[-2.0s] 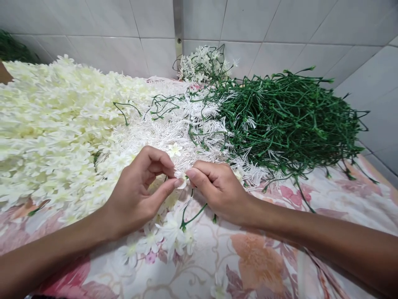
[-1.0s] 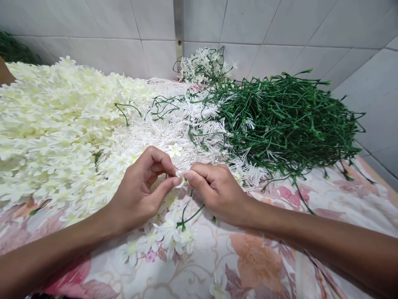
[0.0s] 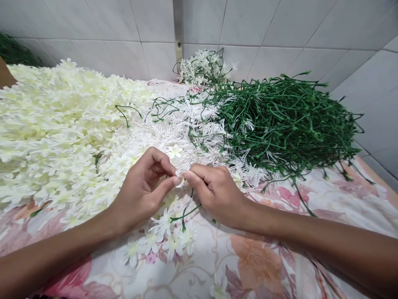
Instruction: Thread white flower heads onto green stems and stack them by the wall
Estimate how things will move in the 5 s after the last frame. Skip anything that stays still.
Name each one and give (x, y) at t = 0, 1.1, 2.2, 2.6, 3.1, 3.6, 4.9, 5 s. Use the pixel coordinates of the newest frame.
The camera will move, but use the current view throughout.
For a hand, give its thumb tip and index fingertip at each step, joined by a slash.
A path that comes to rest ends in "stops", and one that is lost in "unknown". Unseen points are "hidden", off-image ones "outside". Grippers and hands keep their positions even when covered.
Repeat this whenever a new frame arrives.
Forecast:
green branched stem with white flowers: (190, 202) (191, 198) (189, 201) (189, 199) (195, 194) (193, 195) stops
left hand: (184, 175)/(171, 172) (182, 170)/(169, 166) (175, 178)/(166, 177) (176, 176)/(166, 172) (175, 171)/(177, 171) stops
right hand: (183, 172)/(203, 191) (188, 163)/(197, 188) (184, 176)/(191, 191) (183, 174)/(191, 188) (188, 167)/(193, 183) (186, 170)/(191, 183) stops

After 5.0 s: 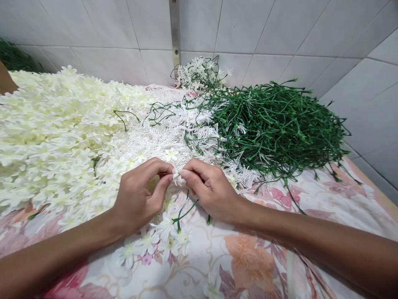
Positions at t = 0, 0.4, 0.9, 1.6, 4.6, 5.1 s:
green branched stem with white flowers: (187, 199) (187, 198) (188, 196) (196, 188) hidden hidden
white flower head: (177, 177) (177, 177) (179, 177) (204, 146) hidden hidden
left hand: (169, 173)/(174, 178) (169, 175)/(174, 179) (175, 181)/(172, 149) (147, 180)/(165, 171) unknown
right hand: (180, 171)/(187, 186) (180, 173)/(186, 186) (184, 166)/(187, 182) (213, 149)/(204, 156) (224, 94)/(224, 93) (239, 44)/(238, 47)

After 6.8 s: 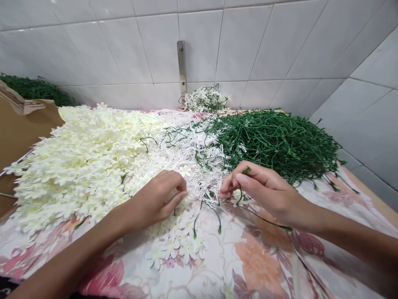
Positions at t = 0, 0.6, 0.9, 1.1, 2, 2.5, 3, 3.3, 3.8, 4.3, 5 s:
green branched stem: (239, 206) (215, 203) (214, 203) (214, 205) (219, 230) (222, 232) (220, 237) (220, 240) (222, 240) (218, 226) (221, 225)
white flower head: hidden hidden hidden hidden (204, 210) (209, 212) (207, 220) (209, 224) (207, 222) (194, 202) (208, 211)
left hand: (184, 192)/(183, 198) (185, 188)/(190, 188) (185, 189)/(190, 190) (188, 190)/(191, 191) (197, 211)/(200, 216) (205, 222)/(205, 224) (203, 218)/(204, 217) (207, 222)/(206, 222) (206, 221)/(210, 217) (196, 202)/(197, 202) (205, 210)/(203, 215)
right hand: (234, 175)/(232, 190) (217, 209)/(219, 207) (222, 205)/(222, 212) (221, 203)/(221, 211) (210, 217)/(211, 228) (212, 215)/(215, 226) (213, 218)/(211, 228) (213, 219)/(212, 231) (211, 219)/(213, 230) (215, 214)/(211, 209) (210, 210)/(210, 220)

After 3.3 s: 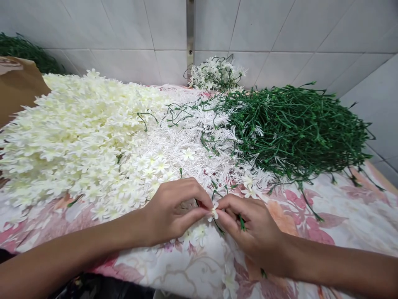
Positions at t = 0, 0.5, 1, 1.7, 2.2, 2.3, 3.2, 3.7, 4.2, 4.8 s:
green branched stem: (225, 230) (227, 230) (224, 216) (227, 215) (227, 216) (225, 216) (224, 216) (224, 214) (224, 216) (220, 216)
white flower head: (213, 213) (211, 210) (198, 189) (213, 199) (212, 201) (211, 201) (207, 192) (210, 194) (211, 200) (209, 198)
left hand: (211, 210)/(211, 211) (210, 210)/(216, 206) (199, 189)/(202, 189) (210, 197)/(206, 203) (213, 205)/(219, 191) (215, 208)/(221, 192) (210, 193)/(201, 192) (210, 196)/(210, 193) (207, 196)/(208, 199) (206, 195)/(207, 194)
right hand: (218, 208)/(216, 220) (215, 207)/(217, 219) (222, 203)/(216, 196) (216, 198)/(214, 208) (215, 200)/(216, 211) (216, 200)/(220, 212) (218, 195)/(220, 210) (219, 195)/(222, 211) (215, 200)/(224, 219) (216, 203)/(209, 215)

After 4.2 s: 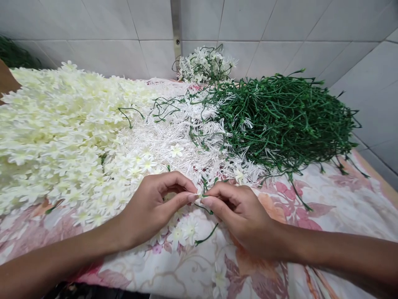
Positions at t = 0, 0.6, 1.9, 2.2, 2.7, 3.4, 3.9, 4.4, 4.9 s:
green branched stem: (212, 213) (208, 213) (207, 214) (208, 214) (208, 215) (208, 216) (202, 215) stops
right hand: (203, 197)/(213, 216) (204, 199)/(198, 212) (204, 200)/(202, 211) (204, 200)/(201, 211) (204, 200)/(202, 211) (204, 202)/(204, 216) (206, 197)/(204, 209) (207, 199)/(203, 209) (208, 198)/(206, 212)

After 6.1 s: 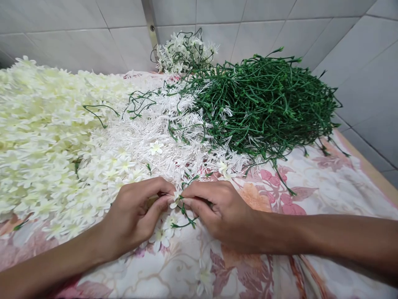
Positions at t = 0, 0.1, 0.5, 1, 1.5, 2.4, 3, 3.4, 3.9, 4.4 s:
green branched stem: (186, 213) (186, 214) (186, 214) (187, 214) (186, 214) (203, 193) (193, 203) (191, 198) (198, 192) (198, 197)
white flower head: (176, 200) (176, 200) (176, 200) (176, 199) (175, 189) (222, 171) (192, 223) (186, 218) (210, 236) (199, 276)
left hand: (170, 195)/(174, 202) (171, 194)/(175, 201) (171, 195)/(175, 202) (171, 194)/(174, 201) (173, 189)/(173, 192) (193, 283)/(208, 279) (162, 188)/(172, 190) (167, 181)/(172, 177) (164, 180)/(167, 175) (158, 180)/(171, 188)
right hand: (187, 197)/(186, 214) (186, 198)/(186, 214) (186, 198)/(188, 214) (186, 198)/(188, 212) (184, 195)/(181, 199) (205, 177)/(219, 187) (187, 207)/(192, 207) (189, 199)/(192, 202) (189, 195)/(194, 199) (183, 223)/(196, 229)

